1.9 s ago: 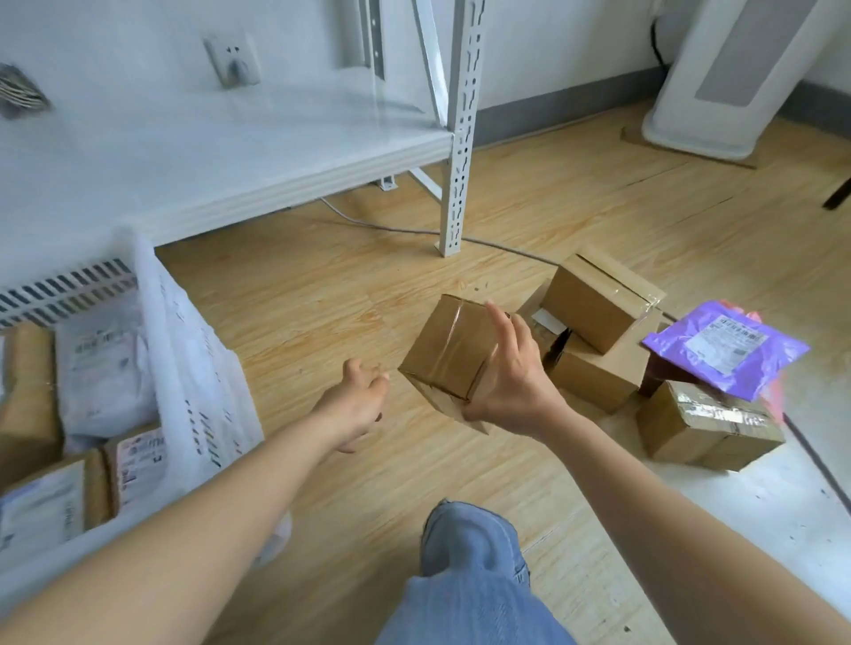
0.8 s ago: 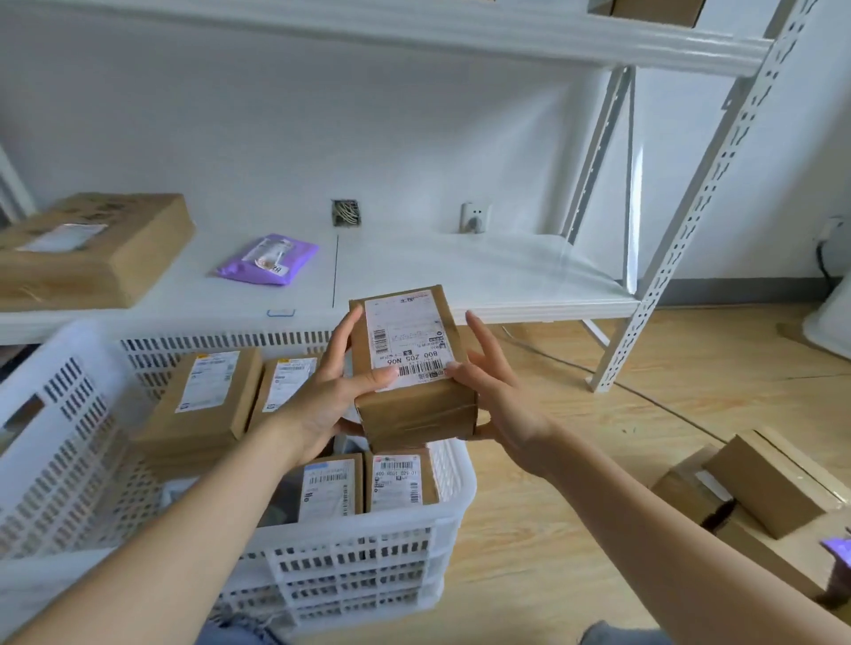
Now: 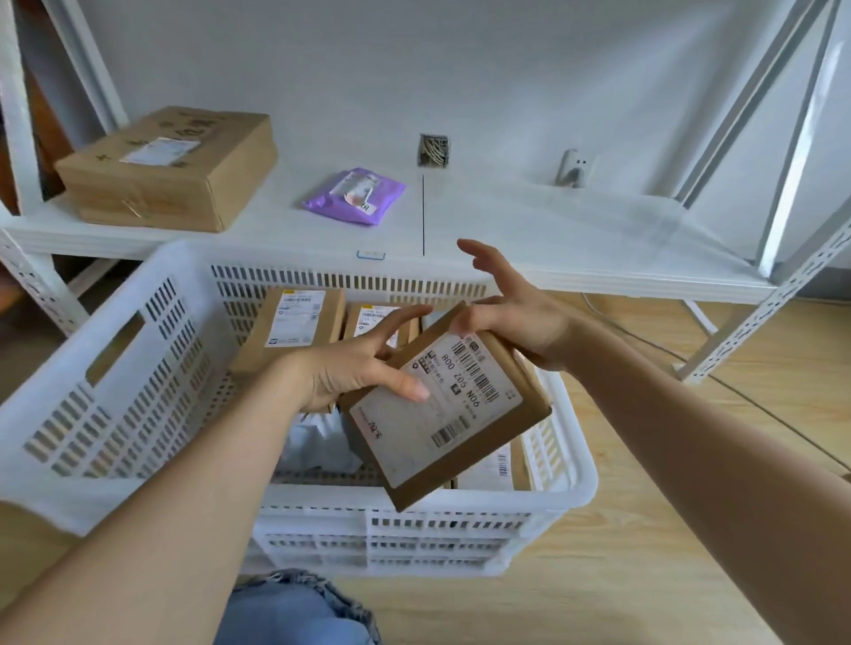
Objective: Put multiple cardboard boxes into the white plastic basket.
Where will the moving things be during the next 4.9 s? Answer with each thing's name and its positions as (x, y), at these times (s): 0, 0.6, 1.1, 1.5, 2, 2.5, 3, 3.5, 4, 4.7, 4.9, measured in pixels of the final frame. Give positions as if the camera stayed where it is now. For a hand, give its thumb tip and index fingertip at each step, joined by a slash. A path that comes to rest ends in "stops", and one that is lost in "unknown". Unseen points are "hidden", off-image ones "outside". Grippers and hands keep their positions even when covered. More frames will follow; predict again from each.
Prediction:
small cardboard box with white label: (443, 406) (393, 367) (342, 419) (330, 453) (345, 485) (348, 479) (352, 465) stops
left hand: (428, 403)/(441, 312) (388, 362)/(371, 342) (345, 396)/(345, 362) (336, 429)/(342, 396) (320, 481)/(345, 429) (319, 459)/(336, 453) (451, 385)/(453, 389) (656, 398)/(656, 384) (775, 434)/(771, 420) (724, 455)/(723, 440) (733, 459)/(732, 441)
right hand: (445, 324)/(451, 241) (413, 350)/(429, 307) (369, 407)/(371, 369) (355, 440)/(355, 412) (376, 462)/(372, 462) (391, 446)/(381, 438) (555, 416)/(547, 398) (850, 493)/(834, 442) outside outside outside

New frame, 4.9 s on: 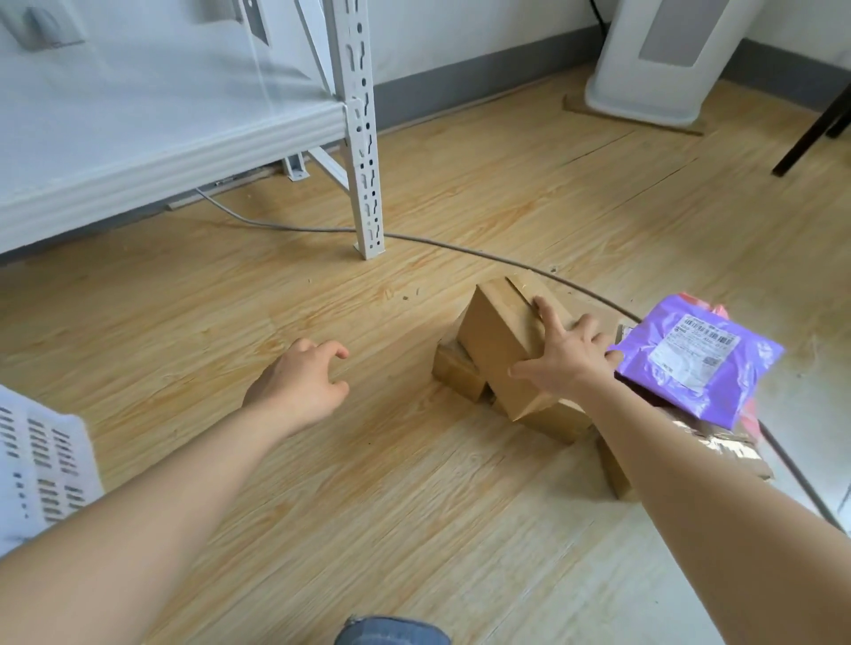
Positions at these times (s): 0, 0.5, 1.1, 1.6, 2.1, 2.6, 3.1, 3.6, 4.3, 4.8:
narrow cardboard box with blue-marked label: (519, 342) (351, 380) outside hidden hidden hidden hidden outside outside outside
left hand: (340, 374)/(345, 344) (190, 344)/(178, 321) unknown
right hand: (510, 369)/(534, 298) (355, 417)/(377, 331) outside unknown

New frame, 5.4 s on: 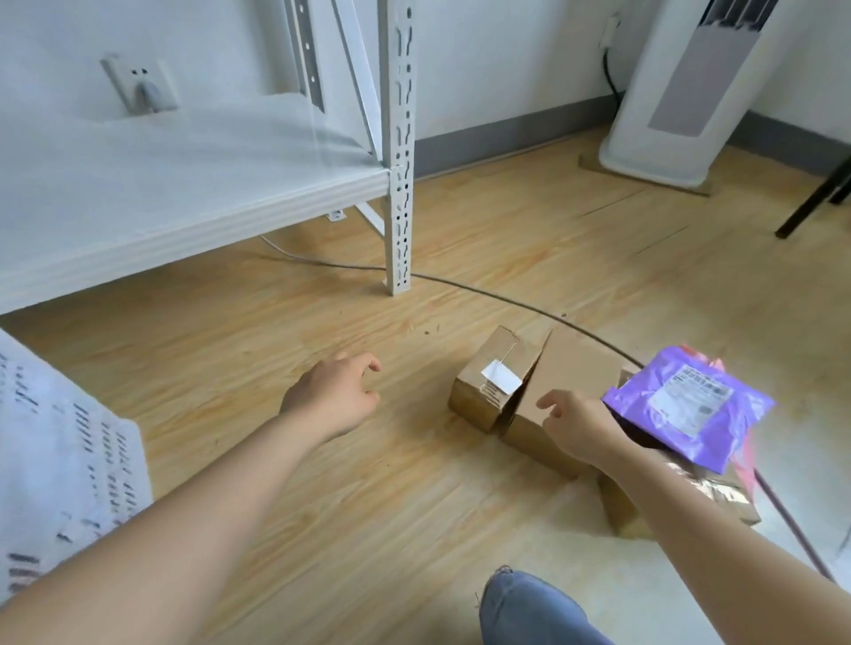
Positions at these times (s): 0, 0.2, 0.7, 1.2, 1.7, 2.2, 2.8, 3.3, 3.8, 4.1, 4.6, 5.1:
small cardboard box with yellowish taped label: (493, 378) (493, 378) (494, 380) (414, 369) (250, 415) outside hidden outside outside outside outside outside
left hand: (369, 386)/(381, 361) (390, 380)/(397, 356) (389, 397)/(392, 375) (341, 351)/(326, 341) (198, 374)/(144, 320) outside unknown
right hand: (551, 417)/(535, 400) (510, 394)/(506, 363) (448, 385)/(458, 377) (433, 355)/(422, 324) (297, 408)/(275, 335) outside outside outside outside outside outside outside

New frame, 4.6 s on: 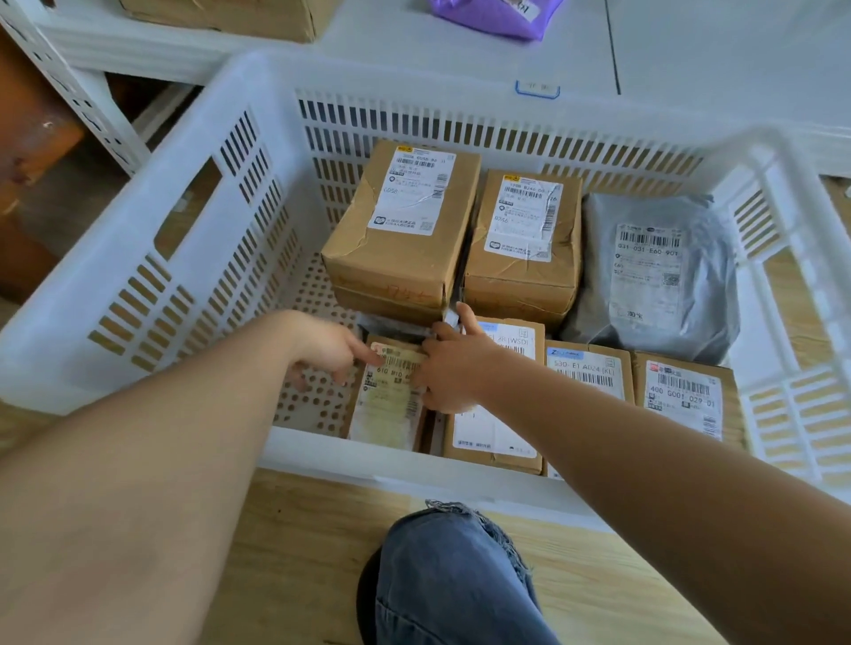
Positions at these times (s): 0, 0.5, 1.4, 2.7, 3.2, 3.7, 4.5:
left hand: (333, 377)/(387, 359) (351, 386)/(353, 359) (659, 300)/(630, 306) outside outside outside outside
right hand: (430, 388)/(418, 380) (427, 375)/(425, 375) outside outside outside outside outside

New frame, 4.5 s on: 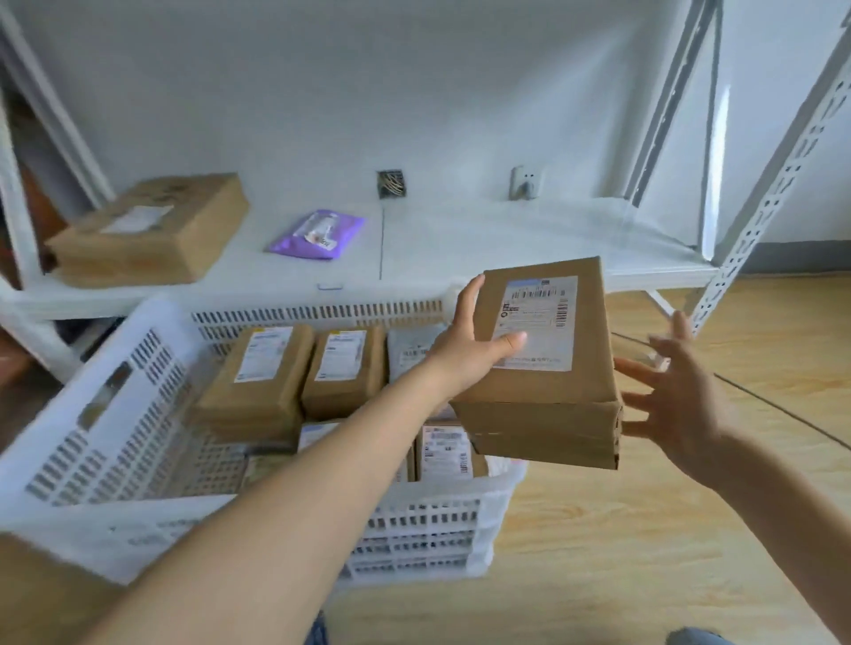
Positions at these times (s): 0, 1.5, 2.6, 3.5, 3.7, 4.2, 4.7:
larger plain cardboard box: (543, 359) (173, 332) (111, 447) (169, 494) (175, 495) (181, 504) (200, 468)
left hand: (524, 331)/(482, 272) (132, 308)/(151, 275) (110, 391)/(125, 392) (179, 455)/(185, 441) (173, 496)/(194, 448) (148, 507)/(190, 474) (170, 451)/(173, 458)
right hand: (637, 338)/(663, 300) (217, 331)/(224, 300) (149, 396)/(145, 381) (180, 460)/(202, 444) (190, 501)/(212, 453) (231, 505)/(209, 481) (240, 435)/(259, 444)

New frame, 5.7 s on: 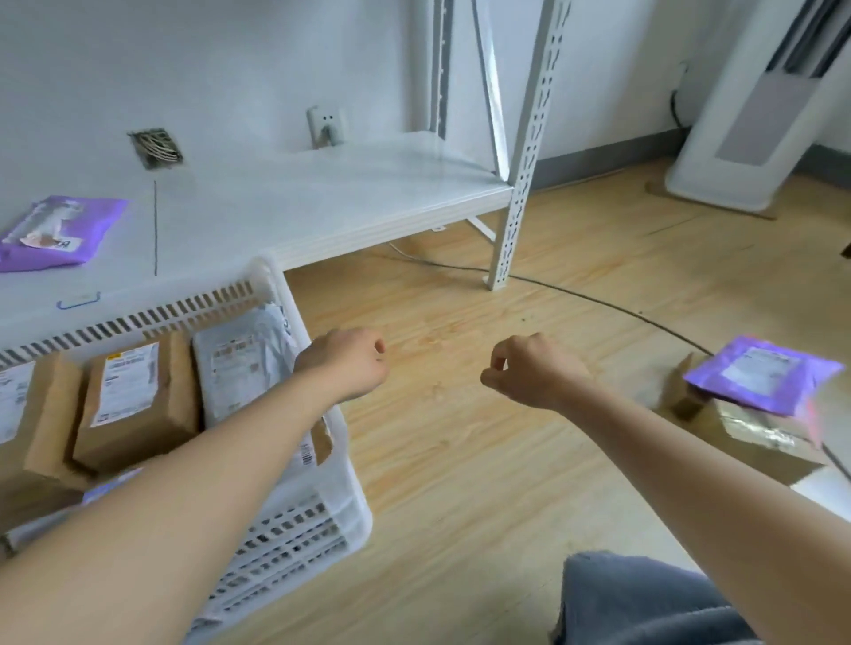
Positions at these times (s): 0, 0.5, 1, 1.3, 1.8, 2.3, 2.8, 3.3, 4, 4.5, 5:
cardboard box with shiny tape: (754, 442) (754, 442) (754, 442) (754, 442) (696, 464) (629, 417) (550, 404) (423, 385) (141, 384) outside (38, 576)
left hand: (381, 356)/(386, 345) (525, 355)/(525, 339) (599, 382)/(595, 366) (593, 400)/(589, 384) (605, 422)/(595, 378) (620, 405)/(554, 331) (657, 414)/(493, 287) (409, 400)/(359, 346) (123, 350)/(68, 269) outside outside
right hand: (479, 368)/(489, 373) (623, 370)/(621, 361) (705, 420)/(689, 392) (721, 434)/(691, 388) (685, 443)/(691, 386) (661, 367)/(685, 308) (571, 308)/(602, 275) (466, 306)/(436, 323) (153, 349)/(218, 280) outside (45, 544)/(48, 515)

